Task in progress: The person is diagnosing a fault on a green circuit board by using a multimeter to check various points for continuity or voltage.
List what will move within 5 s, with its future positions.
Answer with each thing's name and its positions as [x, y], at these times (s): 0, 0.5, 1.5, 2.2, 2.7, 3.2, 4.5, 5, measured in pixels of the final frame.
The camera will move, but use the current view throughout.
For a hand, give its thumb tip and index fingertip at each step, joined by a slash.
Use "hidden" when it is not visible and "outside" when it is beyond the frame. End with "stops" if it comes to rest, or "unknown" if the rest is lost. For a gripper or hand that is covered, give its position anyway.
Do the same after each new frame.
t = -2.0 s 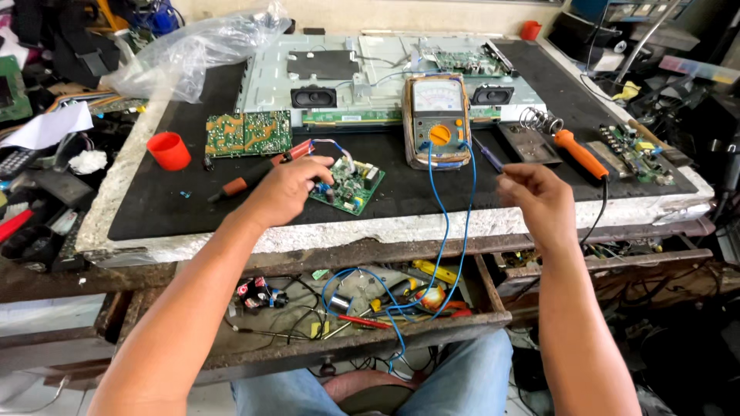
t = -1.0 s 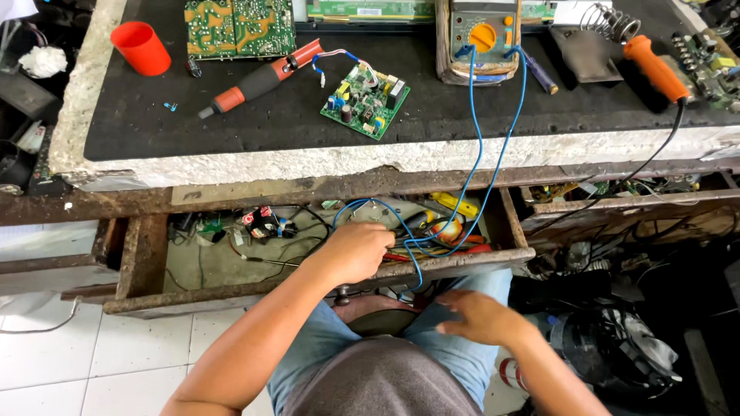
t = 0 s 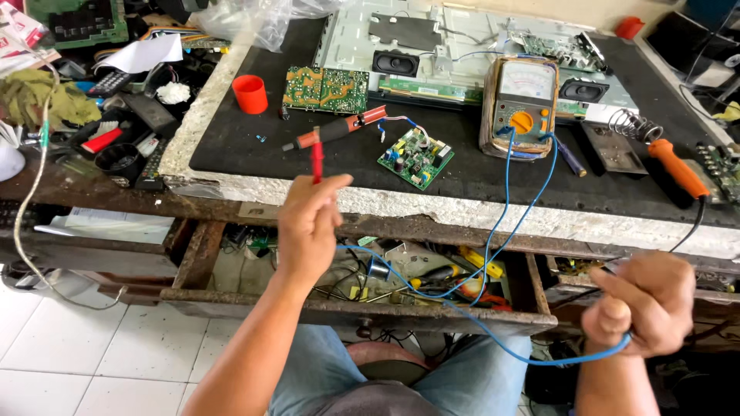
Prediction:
small green circuit board with wires: [415, 157] [413, 160] [423, 152] [424, 153] [425, 153] [426, 153] [429, 141] [428, 146]
red multimeter probe with blue lead: [317, 162] [382, 119] [386, 123] [399, 103] [400, 107] [398, 113] [433, 186] [404, 109]
black multimeter probe with blue lead: [613, 289] [468, 142] [476, 144] [470, 135] [471, 133] [472, 134] [480, 125] [479, 124]
left hand: [330, 198]/[347, 183] [396, 187]/[393, 134] [411, 175]/[403, 134] [410, 165]/[410, 118] [412, 164]/[409, 122] [416, 163]/[409, 127] [430, 183]/[449, 181] [404, 111]/[416, 96]
right hand: [615, 298]/[596, 275] [438, 168]/[453, 145] [443, 167]/[458, 161] [441, 161]/[453, 152] [441, 160]/[453, 153] [443, 161]/[454, 155] [450, 155]/[462, 144] [450, 151]/[461, 142]

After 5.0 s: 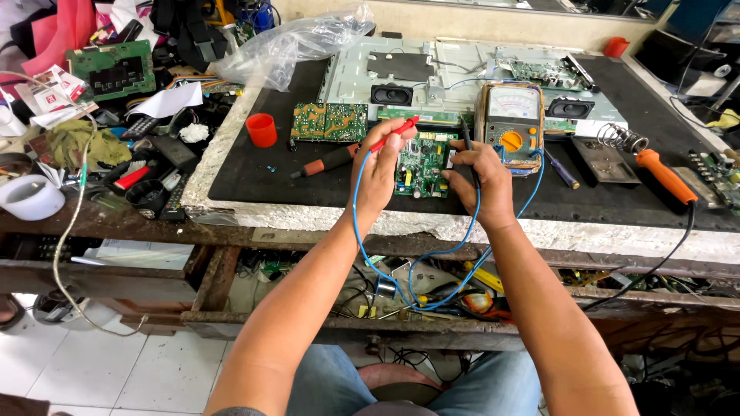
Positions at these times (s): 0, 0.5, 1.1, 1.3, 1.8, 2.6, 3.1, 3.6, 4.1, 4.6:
red multimeter probe with blue lead: [395, 133] [399, 152] [391, 156] [393, 158] [380, 162] [383, 166] stops
black multimeter probe with blue lead: [468, 142] [468, 142] [469, 139] [468, 140] [471, 138] [473, 139] [473, 143] [474, 143] [474, 147] [471, 179]
left hand: [396, 135]/[406, 121] [411, 150]/[413, 146] [417, 176]/[399, 141] [418, 175]/[402, 143] [394, 168]/[396, 148] [397, 175]/[400, 153] [401, 178]/[397, 156] [403, 181]/[398, 155] stops
right hand: [444, 169]/[453, 160] [445, 168]/[453, 157] [446, 168]/[453, 159] [445, 168]/[452, 159] [446, 165]/[455, 155] [445, 166]/[455, 158] [447, 166]/[456, 159] [446, 167]/[456, 159] [447, 166]/[455, 158] [479, 206]/[471, 182]

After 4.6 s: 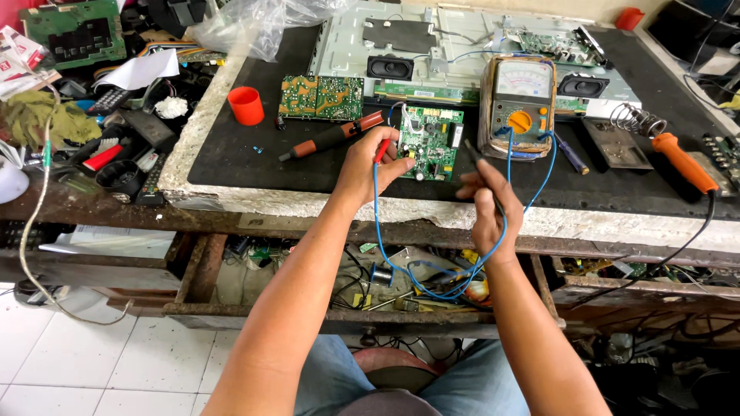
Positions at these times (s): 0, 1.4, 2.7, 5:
black multimeter probe with blue lead: [480, 164] [652, 94] [577, 117] hidden
right hand: [488, 195]/[479, 167] [605, 91]/[618, 85] [550, 132]/[554, 125] [436, 374]/[354, 346]

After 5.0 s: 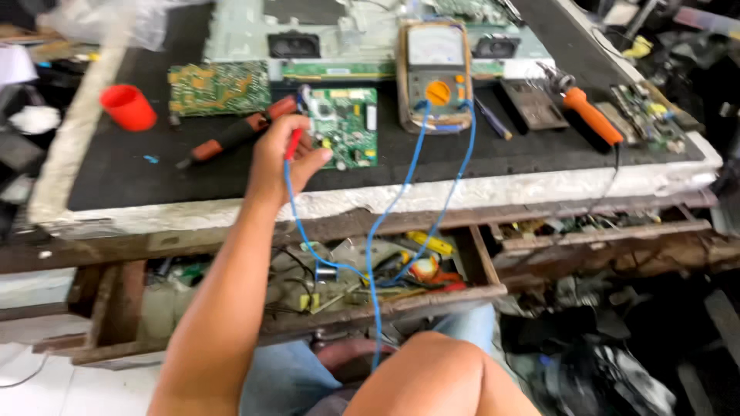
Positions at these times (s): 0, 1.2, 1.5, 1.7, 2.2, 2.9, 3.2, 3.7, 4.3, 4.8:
small green circuit board with wires: [343, 127] [349, 129] [349, 130] [349, 130] [350, 129] [350, 128] [349, 128] [348, 128] [359, 127] [415, 123]
red multimeter probe with blue lead: [294, 142] [302, 141] [300, 142] [299, 142] [299, 141] [300, 142] [298, 142] [298, 142] [311, 138] [369, 130]
black multimeter probe with blue lead: hidden [408, 193] [406, 190] [407, 188] [410, 186] [408, 184] [408, 186] [414, 165] [431, 156] [465, 185]
left hand: [327, 152]/[310, 127] [330, 154]/[316, 130] [330, 156]/[315, 131] [329, 156]/[314, 130] [331, 155]/[315, 129] [329, 156]/[315, 130] [329, 154]/[314, 129] [328, 155]/[313, 130] [340, 153]/[326, 128] [392, 147]/[381, 122]
right hand: outside/[221, 414] [385, 185]/[389, 177] [384, 182]/[389, 174] [385, 180]/[389, 172] [388, 178]/[392, 170] [390, 176]/[393, 167] [387, 179]/[391, 170] [403, 149]/[398, 134] [408, 159]/[420, 126] [452, 169]/[453, 146]

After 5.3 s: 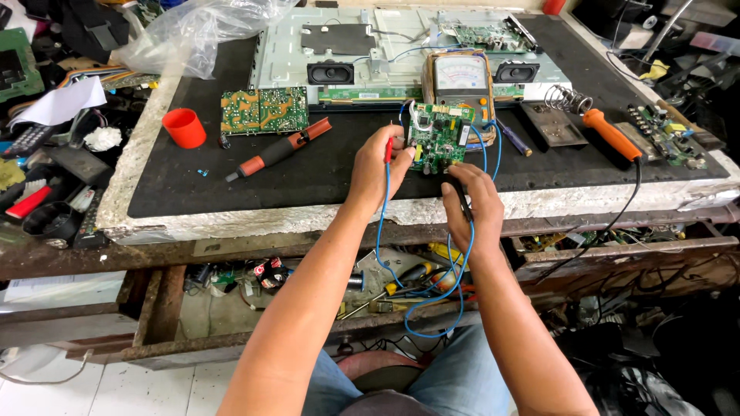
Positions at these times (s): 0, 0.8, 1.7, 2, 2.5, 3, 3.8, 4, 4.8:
small green circuit board with wires: [439, 139] [378, 142] [366, 160] [365, 161] [370, 151] stops
red multimeter probe with blue lead: [388, 149] [338, 161] [334, 147] [341, 153] [348, 157] [346, 160] [332, 180] [323, 180] [357, 197]
black multimeter probe with blue lead: [460, 194] [416, 190] [418, 161] [416, 168] [432, 184] [415, 190] stops
left hand: [411, 152]/[401, 134] [364, 168]/[348, 143] [358, 171]/[355, 148] [361, 189]/[360, 154] [360, 185]/[368, 160] [355, 179]/[365, 164] [344, 180]/[339, 153] [332, 184]/[328, 164] [368, 190]/[367, 187]
right hand: [447, 185]/[452, 167] [399, 185]/[408, 171] [397, 160]/[396, 147] [394, 172]/[391, 152] [411, 175]/[414, 151] [396, 189]/[395, 162] [397, 183]/[394, 169] stops

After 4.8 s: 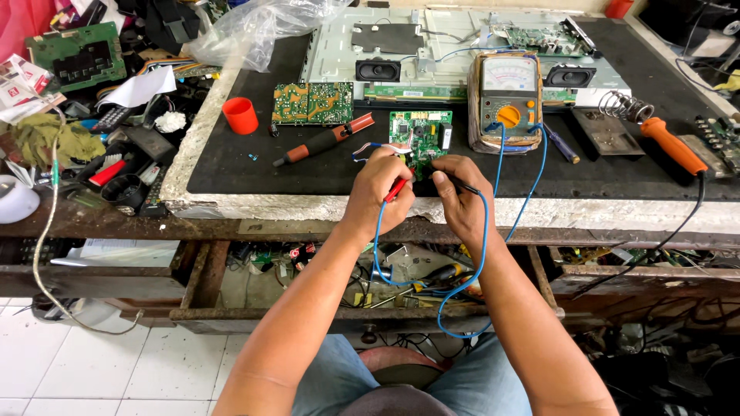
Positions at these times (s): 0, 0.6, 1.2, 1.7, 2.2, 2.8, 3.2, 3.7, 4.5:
black multimeter probe with blue lead: [460, 183] [447, 205] [443, 204] stops
right hand: [437, 172]/[434, 163] [430, 195]/[436, 186] [428, 194]/[433, 185] stops

